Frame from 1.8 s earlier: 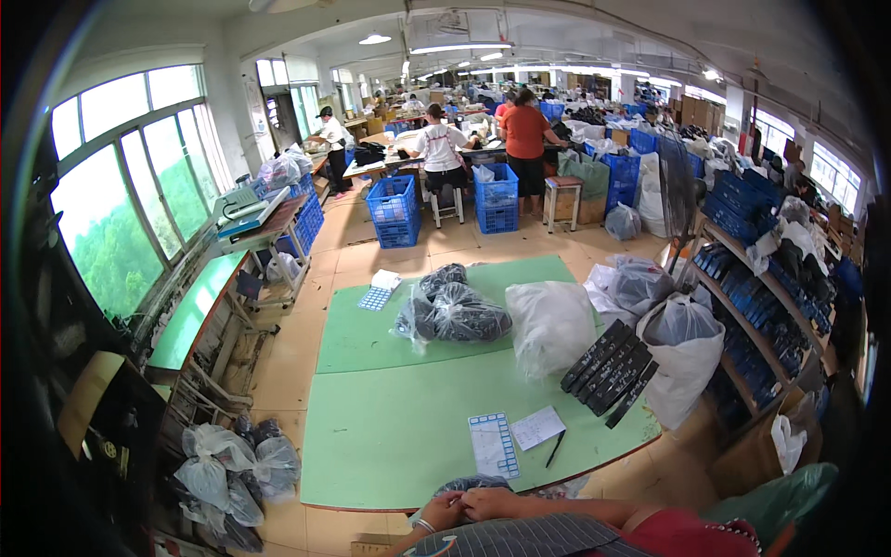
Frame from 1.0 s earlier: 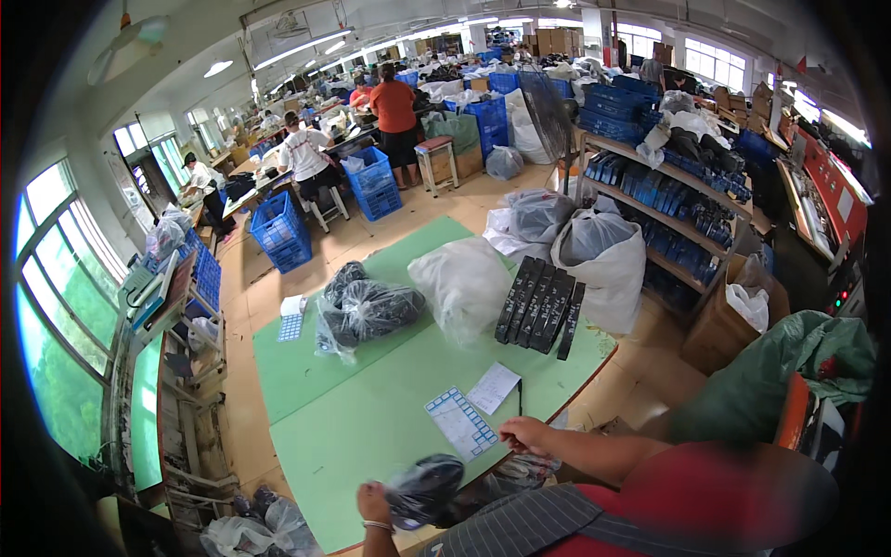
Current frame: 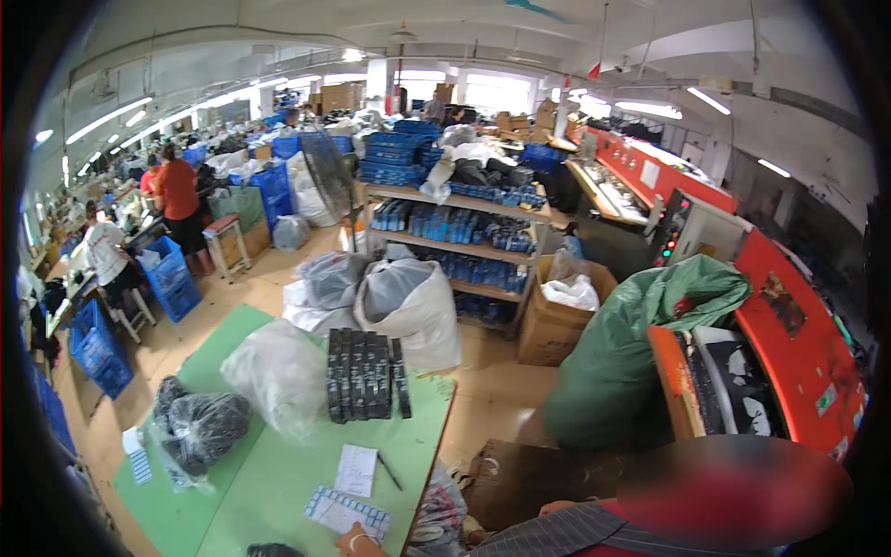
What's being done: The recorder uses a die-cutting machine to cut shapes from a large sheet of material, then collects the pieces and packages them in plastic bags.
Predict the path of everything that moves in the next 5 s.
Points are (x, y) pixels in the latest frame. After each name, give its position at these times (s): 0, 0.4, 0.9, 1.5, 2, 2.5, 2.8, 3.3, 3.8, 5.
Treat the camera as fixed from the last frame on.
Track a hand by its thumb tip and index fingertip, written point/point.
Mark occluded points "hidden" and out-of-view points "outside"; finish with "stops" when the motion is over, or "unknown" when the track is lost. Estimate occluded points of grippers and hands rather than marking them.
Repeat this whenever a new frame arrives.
stack of blue-and-white label sheets: (347, 514) (343, 507) (349, 532) outside outside outside outside outside outside (380, 531)
left hand: (356, 534)/(345, 544) (358, 524)/(344, 530) (360, 544)/(346, 542) outside outside outside outside outside outside (367, 547)/(366, 542)
right hand: (718, 489)/(715, 489) (542, 523)/(546, 522) (500, 486)/(502, 486) outside outside outside/(355, 545) outside/(349, 543) (374, 551)/(348, 524) outside (424, 554)/(418, 555)

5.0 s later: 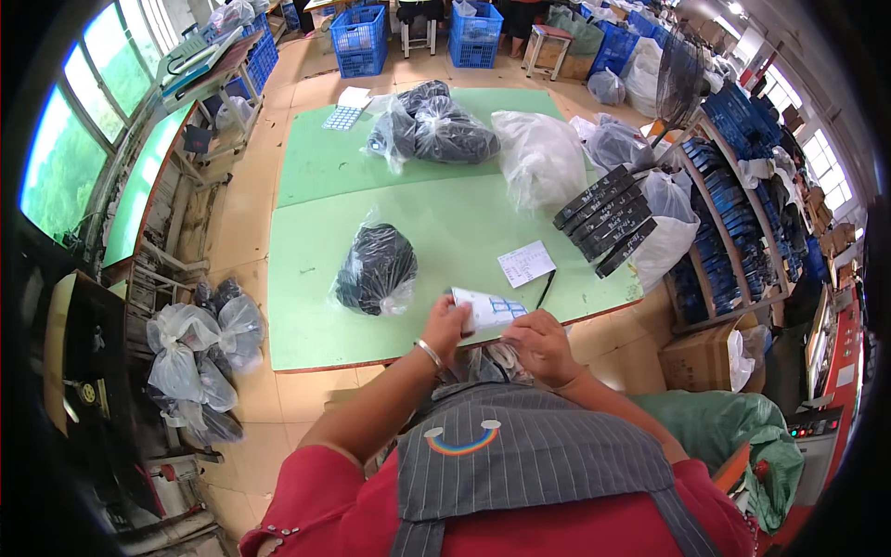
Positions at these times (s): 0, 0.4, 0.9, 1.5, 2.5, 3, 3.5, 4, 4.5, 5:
small clear plastic bag of black cut pieces: (376, 269) (369, 260) (366, 282) (375, 298) (426, 328) (414, 351) (360, 340) (326, 342) (346, 288) (346, 281)
stack of blue-and-white label sheets: (487, 311) (446, 285) stops
small blue-bordered sticker: hidden hidden hidden (401, 337) (440, 360) (443, 381) (385, 352) (348, 335) (374, 300) (372, 297)
left hand: (464, 311)/(466, 309) (369, 305)/(367, 293) (303, 302)/(324, 289) (315, 317)/(344, 306) (357, 341)/(387, 330) (353, 370)/(375, 359) (307, 362)/(332, 350) (289, 360)/(307, 352) (316, 313)/(327, 311) (320, 326)/(330, 332)
right hand: (510, 341)/(508, 335) (551, 375)/(549, 369) (501, 338)/(500, 332) (401, 339)/(399, 318) (444, 362)/(463, 317) (451, 380)/(450, 336) (426, 362)/(428, 347) (488, 406)/(498, 397) (515, 346)/(527, 343) (555, 301)/(571, 290)

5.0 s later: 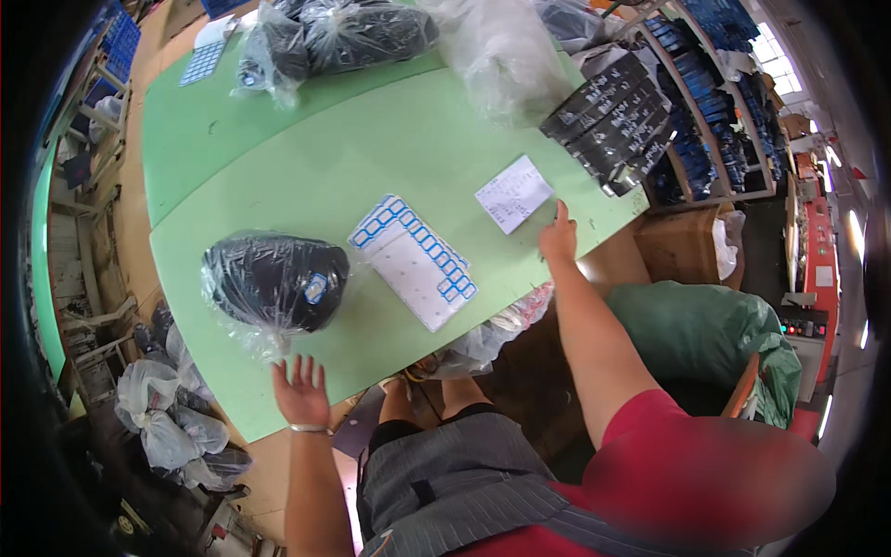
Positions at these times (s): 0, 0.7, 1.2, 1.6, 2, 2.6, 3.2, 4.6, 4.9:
small clear plastic bag of black cut pieces: (274, 283) (285, 276) (295, 268) (298, 265) stops
black pen: (557, 212) (421, 287) (316, 278) (334, 256) (373, 258) (298, 269) (304, 285) (300, 291) (301, 291)
small blue-bordered sticker: (316, 288) (317, 284) (342, 275) (351, 273) (348, 272) (347, 267) stops
left hand: (270, 363)/(285, 354) (313, 311)/(275, 257) (319, 302)/(279, 248) (313, 285)/(286, 252) (312, 283)/(284, 250) stops
right hand: (548, 223)/(564, 204) (418, 280)/(424, 276) (335, 271)/(346, 266) (362, 246)/(357, 234) (411, 242)/(416, 203) (319, 257)/(324, 246) (329, 261)/(343, 269) stops

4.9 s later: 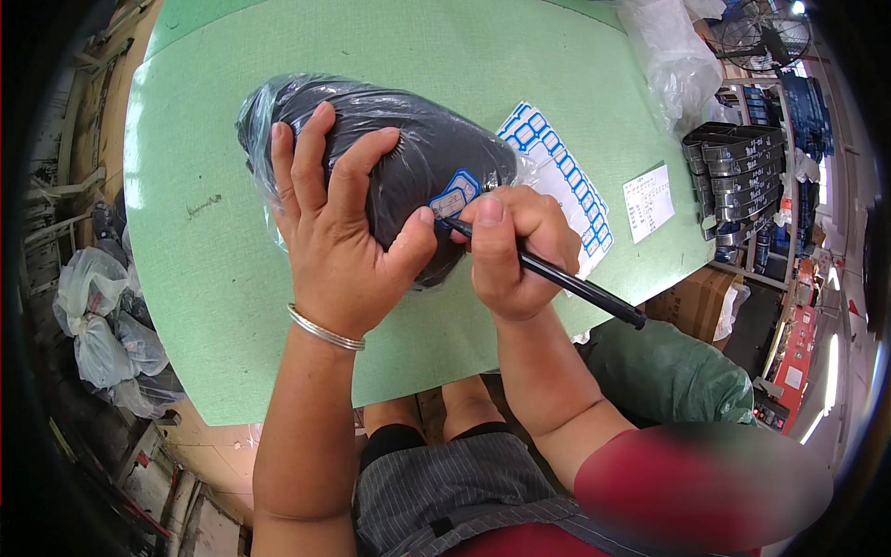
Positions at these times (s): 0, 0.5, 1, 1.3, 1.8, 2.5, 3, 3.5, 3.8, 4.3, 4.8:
small clear plastic bag of black cut pieces: (379, 170) (382, 171) (378, 171) (380, 170) (381, 169) (337, 152) (294, 140) stops
stack of blue-and-white label sheets: (555, 184) (555, 184) (555, 184) (555, 184) (555, 184) (536, 199) (516, 215) (520, 210) stops
black pen: (542, 269) (543, 266) (541, 265) (544, 265) (550, 266) (590, 262) (583, 299) (599, 317) (595, 312) stops
small blue-bordered sticker: (450, 202) (453, 201) (449, 202) (452, 201) (454, 201) (347, 178) (379, 115) (379, 115) (379, 115) (379, 115) hidden
left hand: (414, 212)/(386, 139) (415, 213)/(388, 138) (414, 215)/(388, 139) (416, 214)/(389, 138) (415, 212)/(388, 138) (305, 178)/(298, 92) (517, 309)/(535, 287) (507, 295)/(530, 283) stops
right hand: (473, 201)/(492, 228) (474, 200)/(493, 227) (475, 197)/(495, 225) (477, 197)/(496, 224) (486, 200)/(498, 224) (559, 248)/(598, 217) (559, 278)/(576, 261) (565, 285)/(576, 292) (562, 276)/(571, 289) stops

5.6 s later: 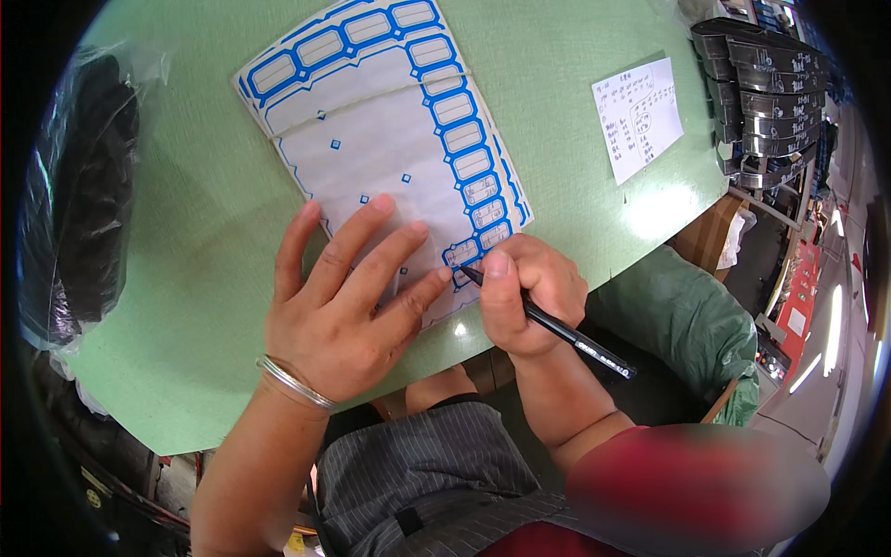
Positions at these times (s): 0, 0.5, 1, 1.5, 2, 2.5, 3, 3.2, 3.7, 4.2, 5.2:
black pen: (546, 320) (548, 316) (549, 318) (574, 300) (548, 333) (544, 336) (547, 334) (544, 333) (547, 332) (548, 334) (571, 330)
left hand: (397, 303)/(433, 276) (397, 303)/(433, 280) (396, 304)/(432, 278) (396, 302)/(433, 276) (391, 310)/(432, 285) (394, 306)/(430, 288) (394, 306)/(431, 287) (394, 306)/(433, 284) (394, 307)/(431, 287) (392, 307)/(429, 287) (413, 330)/(436, 296)
right hand: (485, 255)/(506, 284) (485, 253)/(506, 279) (484, 252)/(506, 279) (506, 247)/(520, 275) (483, 277)/(508, 301) (482, 274)/(509, 302) (484, 274)/(511, 302) (485, 274)/(510, 301) (486, 271)/(510, 299) (489, 270)/(512, 300) (519, 272)/(544, 301)

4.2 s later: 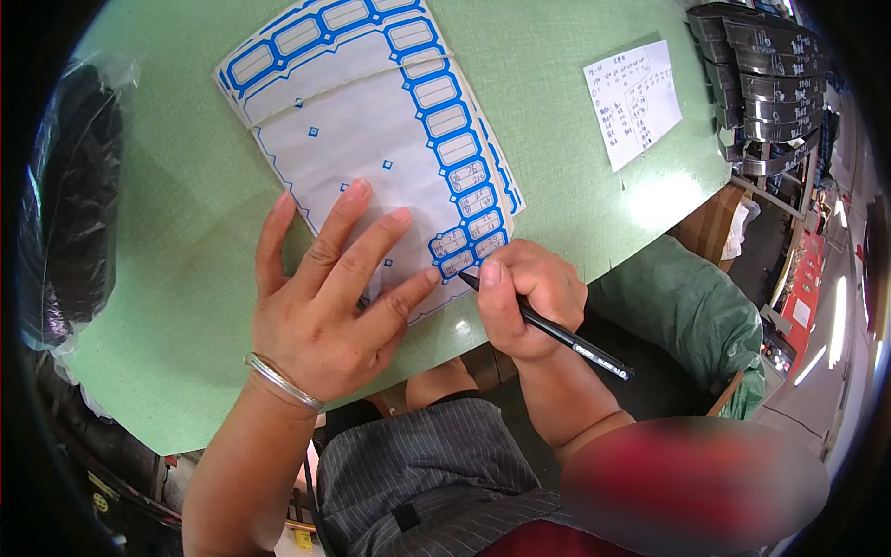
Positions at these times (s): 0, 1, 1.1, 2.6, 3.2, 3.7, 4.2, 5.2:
black pen: (544, 324) (569, 321) (569, 321) (572, 317) (573, 319) (597, 305) (567, 306) (567, 306)
left hand: (385, 298)/(421, 277) (407, 322)/(430, 287) (407, 321)/(430, 286) (398, 317)/(430, 284) (398, 316)/(430, 283) (396, 315)/(432, 283) (412, 312)/(430, 286) (399, 315)/(432, 284)
right hand: (483, 259)/(508, 290) (514, 260)/(541, 290) (514, 261)/(542, 290) (520, 256)/(543, 286) (517, 258)/(542, 289) (526, 256)/(550, 288) (505, 244)/(533, 279) (502, 243)/(533, 276)

